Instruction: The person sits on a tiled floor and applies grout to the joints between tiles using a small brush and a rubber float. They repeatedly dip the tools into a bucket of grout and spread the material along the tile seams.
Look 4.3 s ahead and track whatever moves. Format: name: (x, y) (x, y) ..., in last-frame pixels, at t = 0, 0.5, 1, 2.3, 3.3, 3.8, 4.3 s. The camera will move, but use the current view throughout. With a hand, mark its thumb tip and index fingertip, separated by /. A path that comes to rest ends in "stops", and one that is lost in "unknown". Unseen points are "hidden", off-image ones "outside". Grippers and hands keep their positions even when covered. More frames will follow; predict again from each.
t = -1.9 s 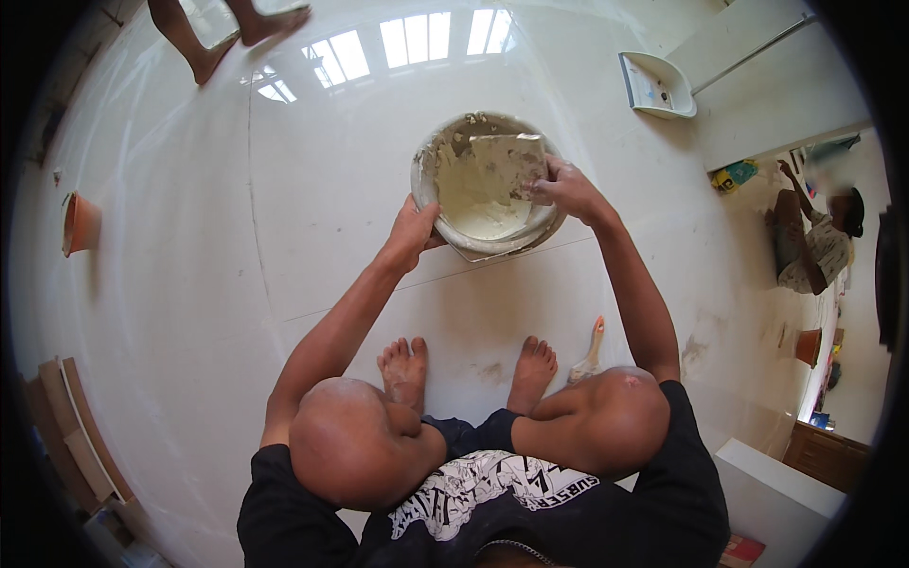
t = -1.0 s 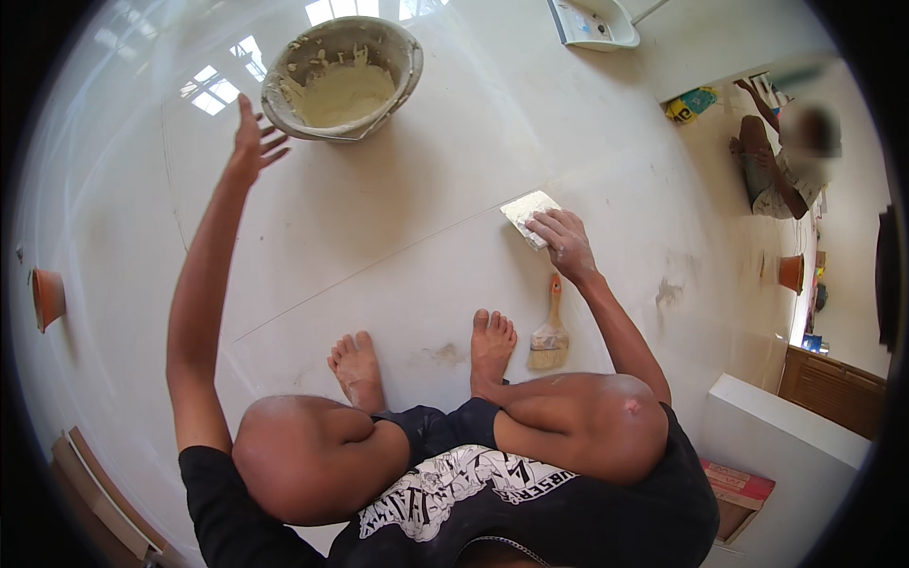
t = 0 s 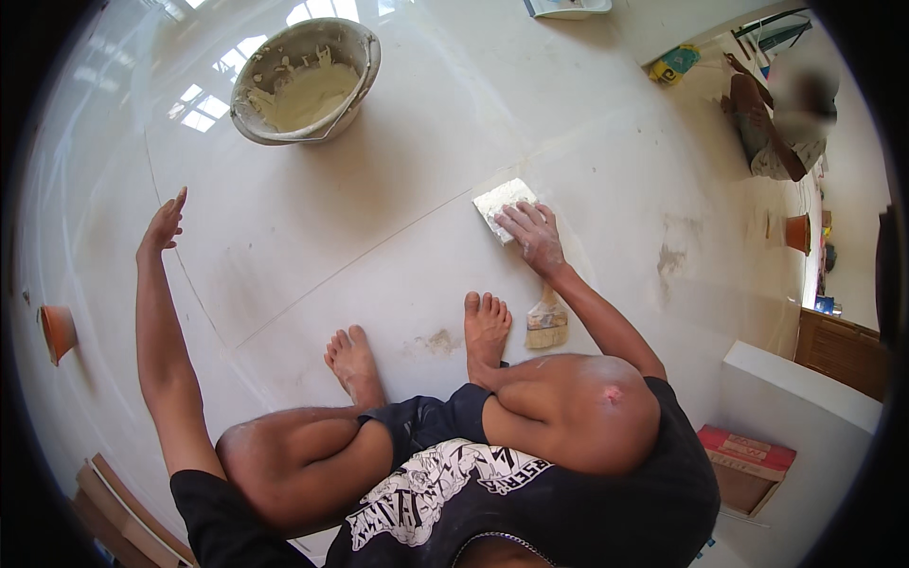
flat square grout scraper: (506, 207) (500, 202) (517, 190) (410, 257) (502, 195) (474, 211) (463, 228)
left hand: (185, 188)/(178, 201) (217, 202)/(206, 224) (206, 215)/(196, 230) (225, 246)/(213, 259) (232, 247)/(220, 258) (239, 246)/(226, 257) (250, 227)/(237, 239)
right hand: (519, 228)/(499, 214) (516, 224)/(494, 209) (530, 211)/(510, 197) (424, 269)/(414, 250) (515, 218)/(496, 197) (488, 236)/(466, 217) (475, 255)/(450, 237)

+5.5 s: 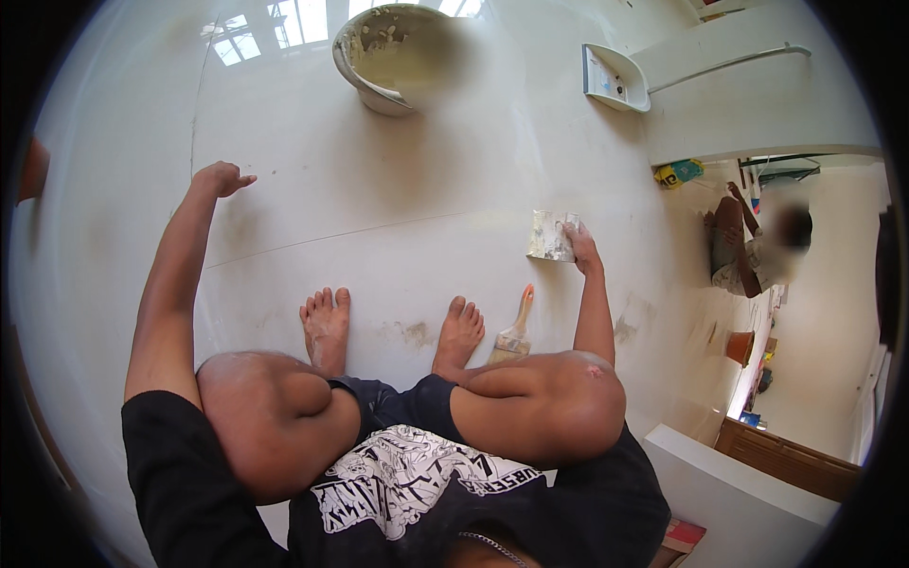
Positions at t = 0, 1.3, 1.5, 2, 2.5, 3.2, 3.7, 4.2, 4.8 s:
flat square grout scraper: (552, 236) (485, 214) (478, 233) (471, 241) (479, 236) (516, 235) (518, 226) (537, 209) (556, 233)
right hand: (563, 224)/(560, 220) (492, 229)/(494, 210) (478, 253)/(466, 234) (469, 262)/(455, 240) (483, 255)/(467, 235) (513, 254)/(501, 236) (515, 246)/(505, 226) (540, 226)/(540, 207) (564, 220)/(566, 215)

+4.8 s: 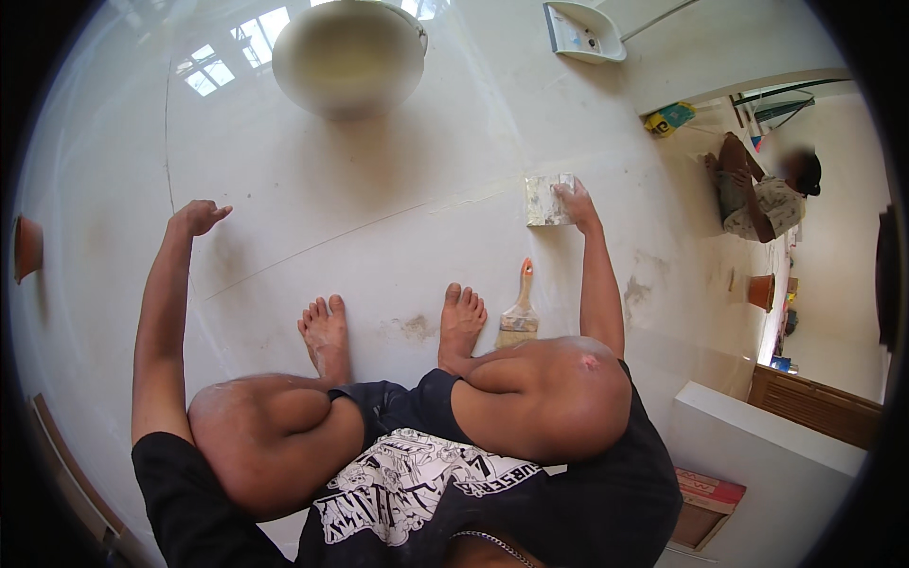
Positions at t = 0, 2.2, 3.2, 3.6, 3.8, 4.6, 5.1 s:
flat square grout scraper: (550, 200) (418, 222) (418, 222) (422, 235) (429, 221) (419, 240) (456, 214)
left hand: (229, 209)/(211, 216) (251, 200)/(233, 204) (236, 203)/(218, 209) (232, 203)/(214, 209) unknown
right hand: (555, 186)/(557, 180) (420, 211)/(416, 203) (428, 246)/(408, 231) (431, 257)/(413, 240) (432, 248)/(416, 232) (431, 258)/(410, 243) (460, 240)/(440, 222)

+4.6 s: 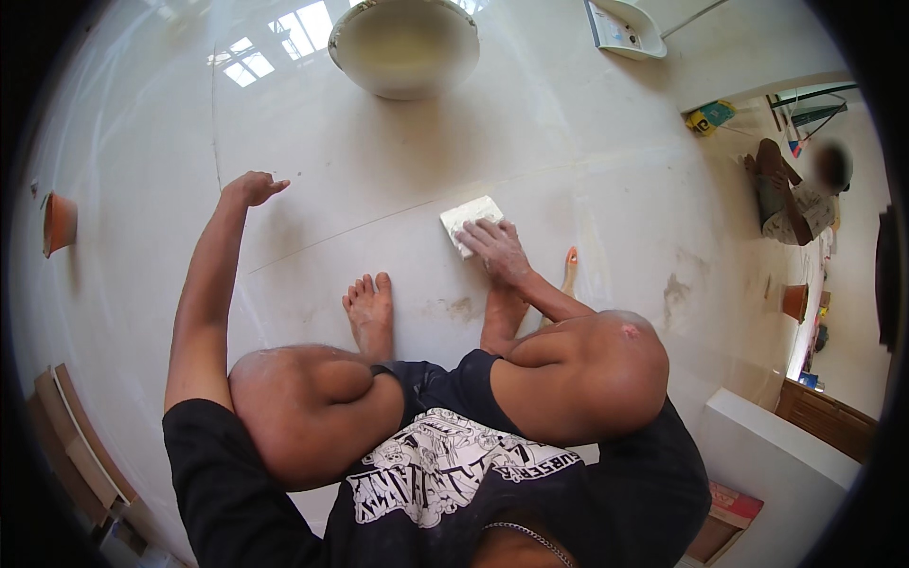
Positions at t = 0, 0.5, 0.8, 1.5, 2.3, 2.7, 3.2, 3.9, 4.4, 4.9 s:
flat square grout scraper: (472, 224) (508, 202) (497, 216) (527, 194) (547, 187) (558, 181) (557, 187) (589, 186) (593, 191) (582, 190)
right hand: (483, 243)/(463, 227) (511, 227)/(492, 209) (507, 236)/(489, 220) (533, 216)/(516, 200) (554, 209)/(537, 191) (565, 200)/(549, 185) (565, 207)/(549, 193) (599, 175)/(600, 168) (601, 179)/(602, 170) (591, 178)/(593, 169)

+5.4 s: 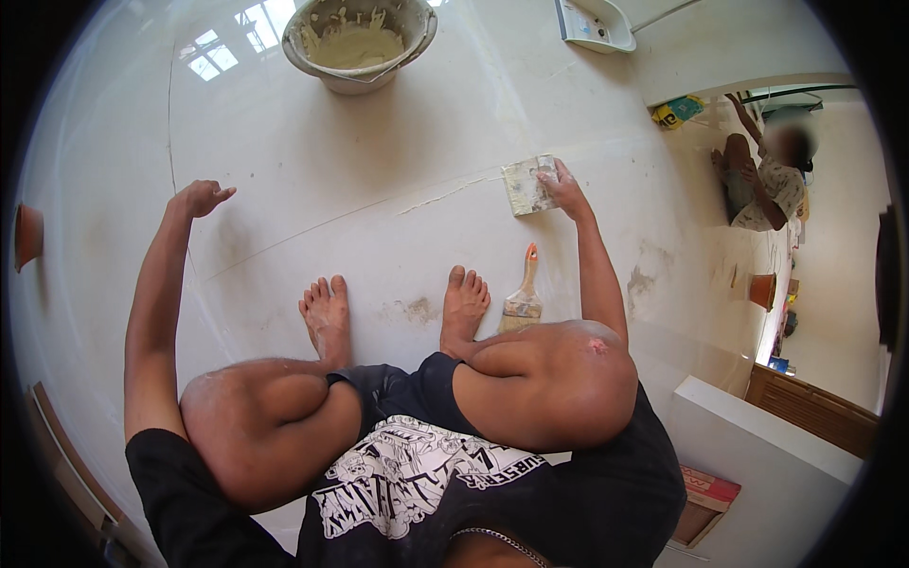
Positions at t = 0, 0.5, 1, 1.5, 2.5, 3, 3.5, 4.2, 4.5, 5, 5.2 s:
flat square grout scraper: (530, 186) (515, 186) (490, 188) (472, 193) (440, 200) (408, 211) (402, 200) (402, 215) (394, 221) (387, 231) (382, 222)
left hand: (231, 191)/(213, 199) (233, 188)/(214, 197) (234, 186)/(217, 194) (236, 184)/(218, 192) (236, 183)/(218, 191) (230, 184)/(213, 192) (231, 172)/(213, 178) (243, 172)/(226, 179) stops
right hand: (536, 172)/(539, 162) (521, 174)/(526, 160) (494, 177)/(501, 158) (477, 181)/(481, 165) (444, 187)/(448, 168) (412, 201)/(417, 181) (411, 221)/(402, 200) (413, 244)/(389, 226) (405, 249)/(380, 232) (395, 256)/(367, 240) (390, 249)/(367, 232)

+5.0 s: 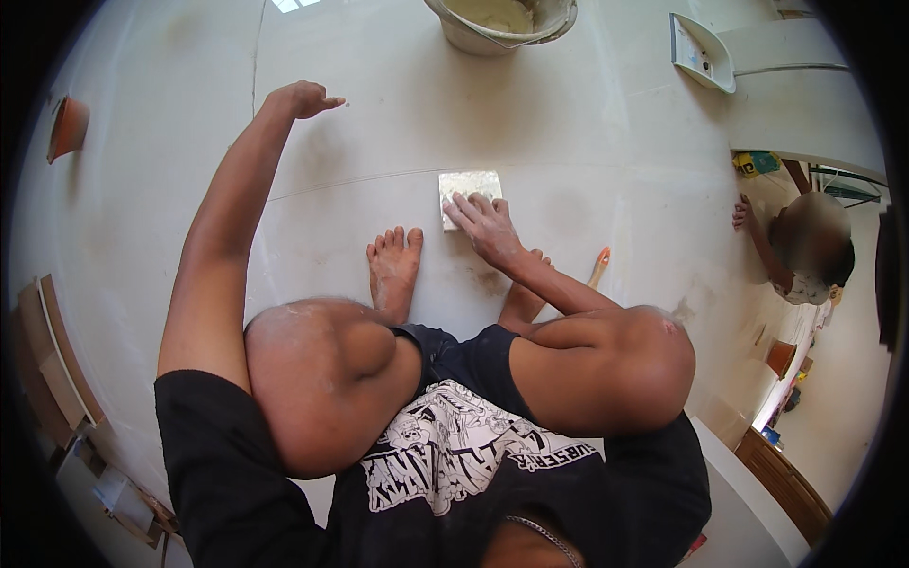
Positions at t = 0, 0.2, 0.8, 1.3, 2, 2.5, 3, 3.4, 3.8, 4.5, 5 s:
flat square grout scraper: (470, 197) (469, 187) (464, 193) (465, 202) (472, 168) outside outside (504, 192) (551, 203) (517, 186) (500, 188)
left hand: (340, 100)/(314, 104) (337, 101)/(314, 105) (339, 103)/(314, 104) (340, 96)/(316, 97) (282, 95)/(267, 92) (328, 77)/(314, 75) (361, 53)/(355, 57) (232, 107)/(233, 114) (215, 131)/(216, 137) (221, 123)/(222, 128) (223, 123)/(224, 128)
right hand: (471, 223)/(449, 201) (470, 215)/(452, 193) (461, 221)/(445, 199) (474, 220)/(459, 198) (470, 152)/(456, 140) outside outside (514, 184)/(528, 164) (563, 193)/(566, 183) (525, 176)/(542, 160) (502, 176)/(511, 157)

